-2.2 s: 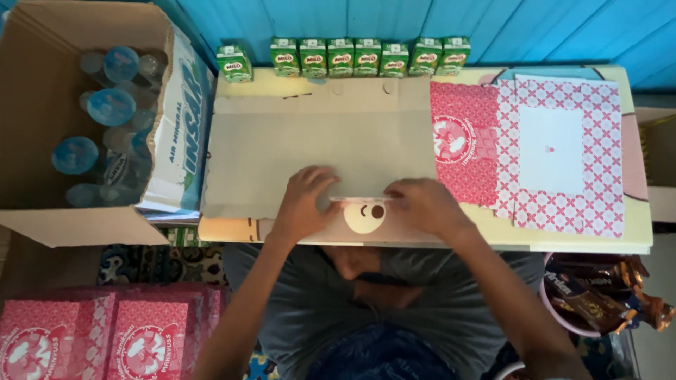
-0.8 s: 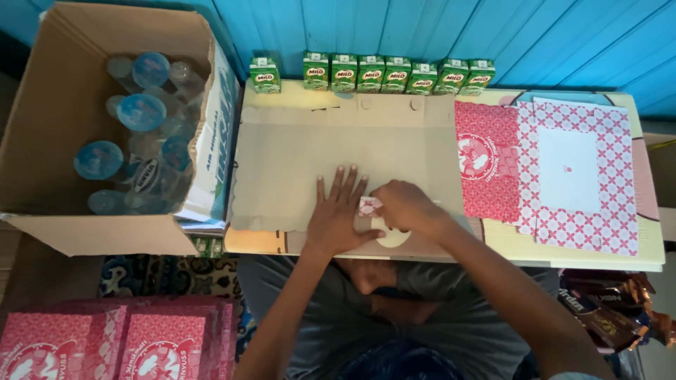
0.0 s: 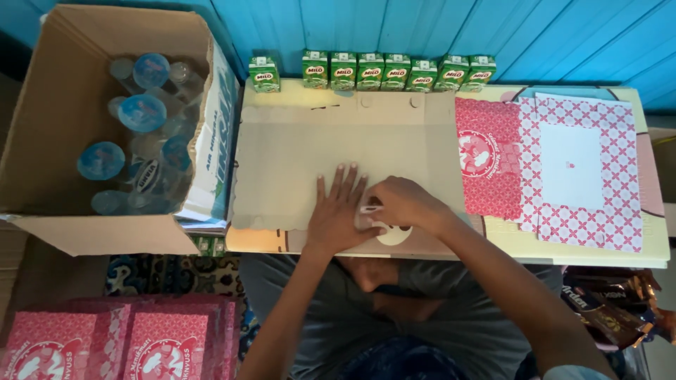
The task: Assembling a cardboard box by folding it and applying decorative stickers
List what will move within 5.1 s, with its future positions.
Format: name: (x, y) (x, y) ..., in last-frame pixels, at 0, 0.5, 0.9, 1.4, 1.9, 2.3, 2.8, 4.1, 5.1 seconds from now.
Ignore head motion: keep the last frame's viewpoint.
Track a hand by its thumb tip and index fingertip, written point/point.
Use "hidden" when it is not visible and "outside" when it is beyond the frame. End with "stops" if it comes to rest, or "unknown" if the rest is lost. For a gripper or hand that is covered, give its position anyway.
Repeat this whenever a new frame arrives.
left hand: (383, 237)/(365, 177) (385, 236)/(365, 178) (384, 235)/(366, 176) (384, 235)/(367, 175) (379, 230)/(366, 176) (380, 225)/(372, 211) (391, 216)/(368, 211) (368, 230)/(375, 216) (365, 229)/(374, 216)
right hand: (374, 216)/(376, 205) (395, 210)/(392, 204) (406, 215)/(405, 209) (417, 219)/(414, 210) (421, 216)/(417, 196) (420, 221)/(420, 211) (423, 214)/(437, 217) (425, 234)/(425, 219) (432, 227)/(430, 218)

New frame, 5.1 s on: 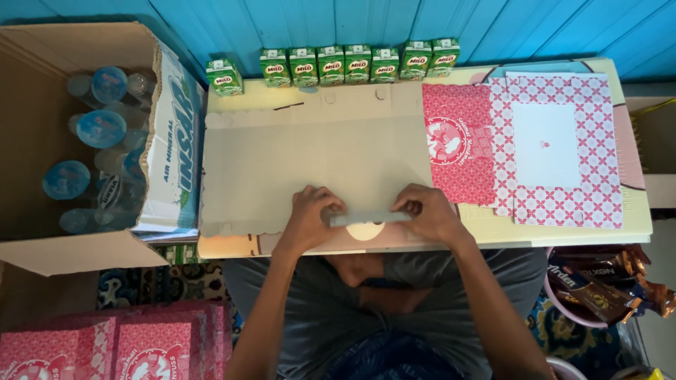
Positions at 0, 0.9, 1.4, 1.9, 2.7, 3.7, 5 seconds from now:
left hand: (335, 228)/(342, 214) (341, 233)/(341, 216) (352, 209)/(335, 209) (342, 222)/(337, 210) (339, 223)/(340, 207) (351, 220)/(341, 207) (350, 224)/(343, 208)
right hand: (402, 219)/(399, 210) (404, 217)/(398, 209) (392, 211)/(409, 208) (391, 220)/(396, 206) (393, 220)/(397, 206) (387, 218)/(395, 208) (386, 222)/(391, 209)

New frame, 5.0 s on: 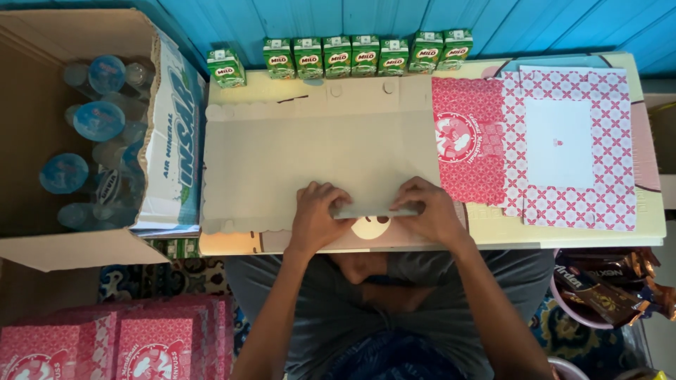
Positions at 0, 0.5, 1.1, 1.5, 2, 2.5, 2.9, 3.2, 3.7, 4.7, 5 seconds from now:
flat cardboard box blank with pink printed side: (320, 158) (322, 160) (327, 165) (369, 169) (382, 170) (380, 173) stops
left hand: (355, 222)/(348, 206) (357, 224)/(349, 205) (363, 217)/(354, 213) (400, 225)/(392, 221) (385, 238)/(382, 223) (360, 243)/(355, 225) (361, 241)/(357, 224) (361, 240)/(354, 225) (364, 236)/(353, 226) (365, 230)/(360, 213) (363, 228)/(362, 215)
right hand: (392, 221)/(397, 207) (395, 213)/(401, 204) (407, 218)/(410, 211) (445, 224)/(447, 216) (452, 229)/(455, 213) (451, 232)/(454, 209) (405, 256)/(407, 221) (392, 257)/(393, 227) (390, 246)/(393, 228) (385, 231)/(387, 221) (380, 224)/(382, 219)

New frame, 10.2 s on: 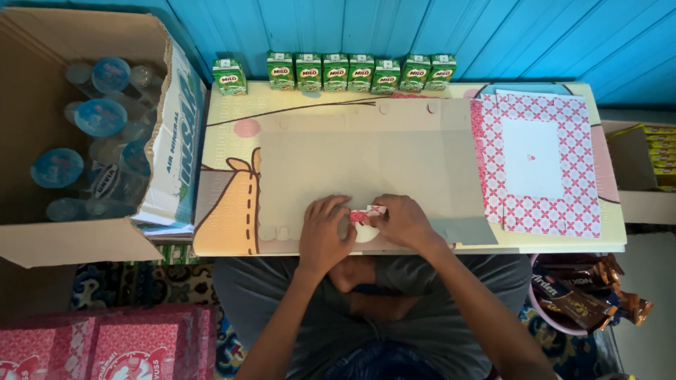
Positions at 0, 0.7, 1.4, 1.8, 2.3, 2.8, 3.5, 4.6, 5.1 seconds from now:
left hand: (352, 225)/(350, 217) (360, 239)/(357, 225) (349, 251)/(339, 246) (333, 250)/(337, 256) (330, 260)/(332, 252) (341, 266)/(343, 274) (342, 259)/(343, 267) (339, 256)/(340, 264) (343, 257)/(341, 260)
right hand: (374, 222)/(375, 216) (368, 223)/(369, 217) (361, 225)/(363, 222) (361, 218)/(360, 217) (368, 214)/(371, 208) (373, 217)/(374, 212) (372, 217)/(371, 210) (353, 219)/(352, 213) (349, 213)/(346, 212)

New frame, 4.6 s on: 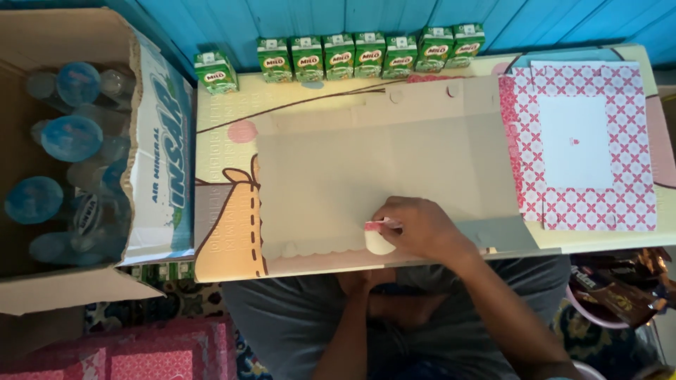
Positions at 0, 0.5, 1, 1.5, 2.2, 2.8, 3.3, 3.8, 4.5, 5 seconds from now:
left hand: (360, 255)/(362, 262) (364, 255)/(362, 258) (369, 255)/(364, 252) (367, 264)/(360, 257) (396, 254)/(387, 231) (403, 240)/(398, 224) (411, 263)/(419, 259) (415, 251)/(419, 251) (488, 242)/(490, 244) (485, 240)/(486, 240)
right hand: (380, 232)/(378, 225) (376, 227)/(372, 225) (379, 226)/(373, 224) (440, 305)/(447, 296) (475, 357)/(476, 327) (480, 357)/(476, 331) (482, 360)/(480, 331) (487, 357)/(479, 332) (482, 361)/(480, 331) (483, 361)/(479, 332)

